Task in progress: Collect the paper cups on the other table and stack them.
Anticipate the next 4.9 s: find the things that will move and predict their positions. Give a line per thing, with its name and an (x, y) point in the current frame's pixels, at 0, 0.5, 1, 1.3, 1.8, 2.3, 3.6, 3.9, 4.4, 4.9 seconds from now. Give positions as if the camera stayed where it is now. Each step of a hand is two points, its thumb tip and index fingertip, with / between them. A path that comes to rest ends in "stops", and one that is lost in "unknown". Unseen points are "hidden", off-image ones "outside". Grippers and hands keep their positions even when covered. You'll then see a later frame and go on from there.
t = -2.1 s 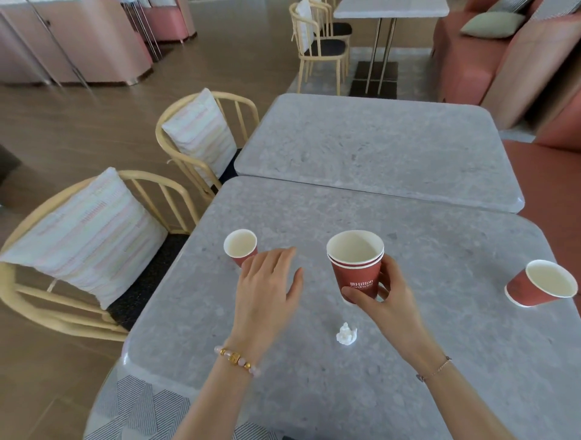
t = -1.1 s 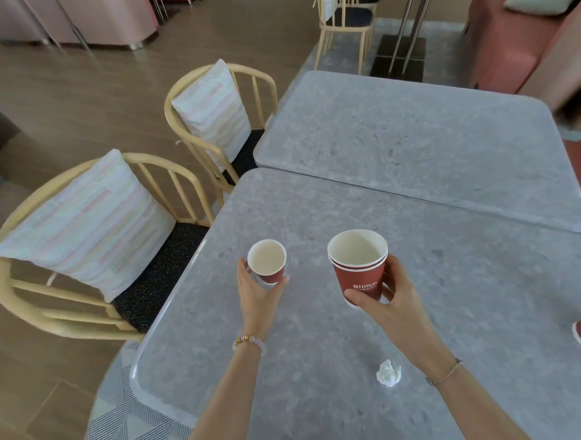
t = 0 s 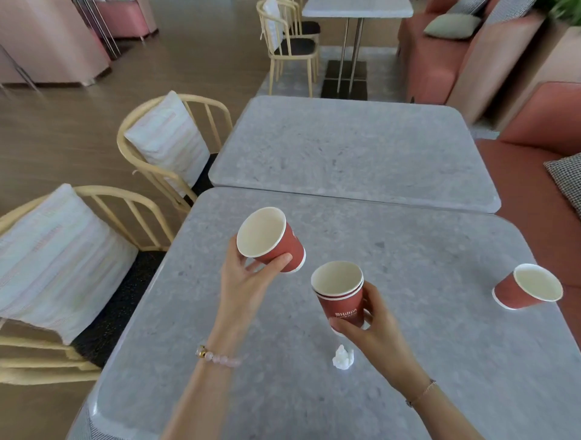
stack of red paper cups: (340, 295) (368, 314) (384, 323) (395, 318) (428, 311) (465, 346) outside outside outside outside
red paper cup: (271, 239) (348, 263) (380, 287) (400, 295) hidden hidden hidden hidden hidden hidden
red paper cup: (526, 288) (526, 288) (526, 288) (526, 288) (526, 288) (526, 288) (526, 288) (526, 288) (513, 282) (535, 272)
left hand: (286, 258)/(259, 230) (367, 292)/(338, 246) (400, 323)/(372, 266) (404, 322)/(375, 261) (371, 287)/(362, 268) (378, 312)/(370, 293) (559, 351)/(551, 326) (540, 322)/(486, 285) (547, 300)/(518, 275) (572, 294)/(546, 262)
right hand: (332, 323)/(345, 283) (355, 336)/(373, 291) (366, 338)/(388, 295) (376, 336)/(401, 295) (403, 339)/(436, 302) (429, 371)/(474, 340) outside outside outside outside

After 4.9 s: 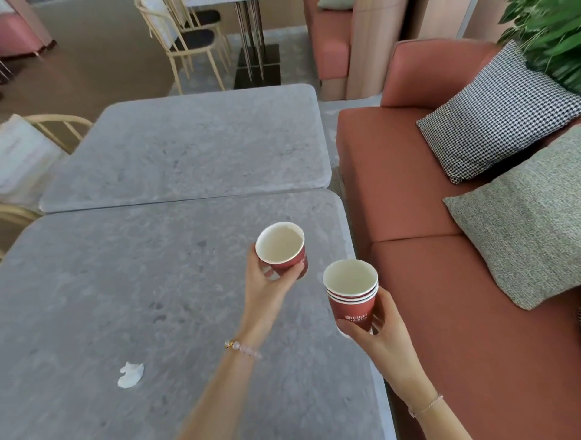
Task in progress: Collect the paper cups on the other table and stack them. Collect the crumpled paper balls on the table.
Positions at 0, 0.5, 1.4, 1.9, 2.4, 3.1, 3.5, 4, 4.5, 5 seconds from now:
stack of red paper cups: (351, 297) (278, 328) (89, 386) (100, 371) (117, 362) (141, 359) (142, 359) (114, 336) (53, 341) outside
red paper cup: (282, 249) (223, 269) (36, 385) hidden hidden hidden hidden hidden hidden hidden
crumpled white paper ball: (130, 375) (130, 375) (130, 375) (130, 375) (130, 375) (135, 374) (133, 364) (61, 322) outside outside
left hand: (303, 266)/(277, 239) (240, 298)/(215, 256) outside/(44, 341) outside/(36, 345) (66, 390)/(86, 361) (131, 387)/(145, 358) (122, 381)/(135, 364) (55, 339)/(50, 327) outside outside
right hand: (336, 323)/(357, 283) (267, 361)/(286, 314) (68, 424)/(101, 366) (85, 411)/(104, 365) (100, 404)/(123, 358) (120, 399)/(149, 354) (125, 396)/(148, 355) (95, 377)/(123, 329) (39, 389)/(62, 327) outside

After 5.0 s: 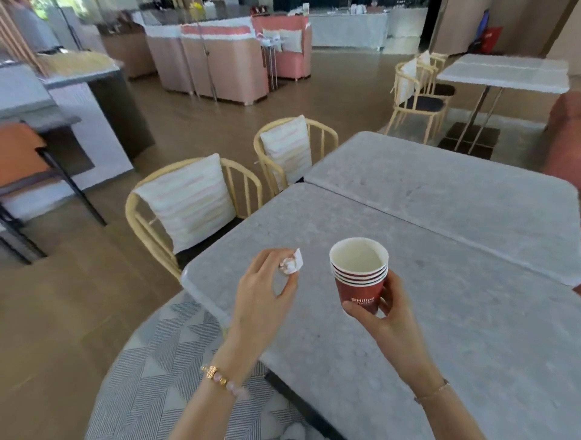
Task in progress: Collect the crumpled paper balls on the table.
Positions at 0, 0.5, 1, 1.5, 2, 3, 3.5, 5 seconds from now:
stack of red paper cups: (360, 276) (216, 274) (41, 274) outside outside outside (19, 102) (120, 62)
crumpled white paper ball: (291, 263) (113, 291) outside outside outside outside outside (96, 54)
left hand: (294, 272)/(295, 256) (130, 295)/(124, 277) outside outside outside outside outside (102, 60)/(99, 53)
right hand: (343, 307)/(366, 269) (208, 309)/(224, 264) (27, 310)/(51, 256) outside outside outside (12, 112)/(24, 100) (115, 68)/(123, 61)

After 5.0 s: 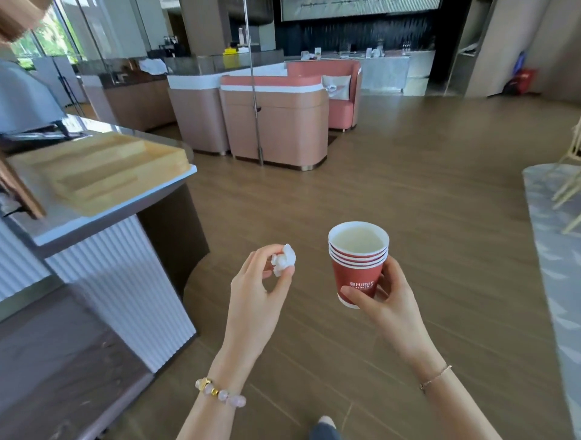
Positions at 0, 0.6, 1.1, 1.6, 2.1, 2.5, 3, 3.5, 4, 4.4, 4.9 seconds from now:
stack of red paper cups: (358, 263) (329, 165) (307, 128) (297, 114) (292, 99) (270, 94) (238, 91) (211, 87) (193, 88) (175, 85) (155, 86)
crumpled white paper ball: (283, 259) (292, 159) (275, 121) (273, 107) (272, 94) (251, 89) (221, 86) (199, 83) (181, 86) (162, 80) (144, 83)
left hand: (292, 267)/(292, 249) (296, 163)/(297, 153) (277, 124)/(278, 117) (275, 109)/(275, 104) (274, 97)/(274, 92) (253, 90)/(252, 86) (223, 87)/(222, 84) (200, 84)/(199, 82) (183, 86)/(181, 84) (163, 80)/(162, 79) (145, 84)/(144, 81)
right hand: (342, 292)/(361, 254) (322, 180)/(332, 162) (301, 138)/(309, 126) (292, 122)/(298, 112) (289, 105)/(293, 98) (267, 100)/(270, 92) (236, 97)/(237, 91) (211, 92)/(211, 86) (193, 92)/(193, 87) (175, 88)/(175, 84) (155, 89)/(155, 85)

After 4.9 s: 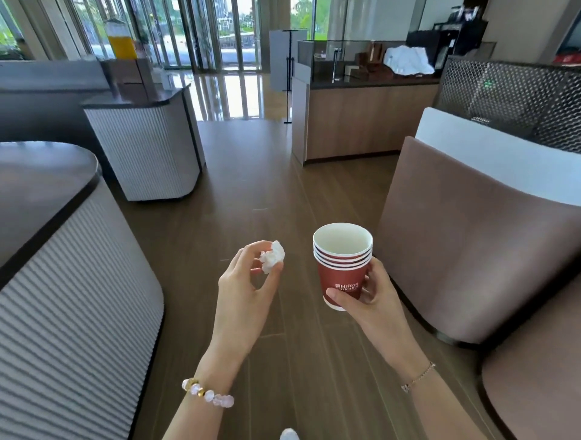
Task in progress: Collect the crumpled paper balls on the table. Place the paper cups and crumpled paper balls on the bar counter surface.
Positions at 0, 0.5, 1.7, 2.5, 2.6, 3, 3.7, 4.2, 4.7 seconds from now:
stack of red paper cups: (342, 265) (318, 170) (349, 103) (395, 92) (401, 90) (429, 91) (490, 97) (499, 96) (485, 96)
crumpled white paper ball: (271, 257) (275, 160) (330, 92) (382, 80) (389, 77) (418, 77) (482, 79) (503, 79) (495, 105)
left hand: (280, 260)/(279, 248) (280, 156)/(280, 152) (332, 91)/(333, 87) (382, 81)/(384, 78) (390, 79)/(392, 76) (419, 82)/(422, 79) (483, 88)/(489, 85) (505, 94)/(511, 91) (492, 122)/(497, 118)
right hand: (326, 295)/(346, 256) (308, 186)/(321, 166) (341, 110)/(351, 103) (387, 97)/(397, 92) (393, 95)/(404, 90) (419, 94)/(433, 91) (478, 99)/(496, 97) (491, 101)/(501, 95) (481, 101)/(486, 95)

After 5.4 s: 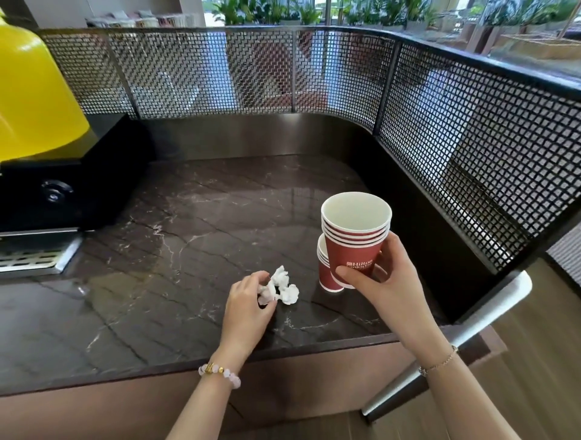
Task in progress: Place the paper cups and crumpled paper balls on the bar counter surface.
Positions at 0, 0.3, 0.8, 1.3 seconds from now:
stack of red paper cups: (355, 238) (357, 222) (356, 213) (346, 222)
left hand: (271, 300)/(269, 279) (271, 281)/(266, 257) (277, 252)/(265, 236) (284, 251)/(270, 232)
right hand: (334, 273)/(360, 228) (337, 254)/(361, 213) (340, 243)/(358, 210) (333, 253)/(353, 216)

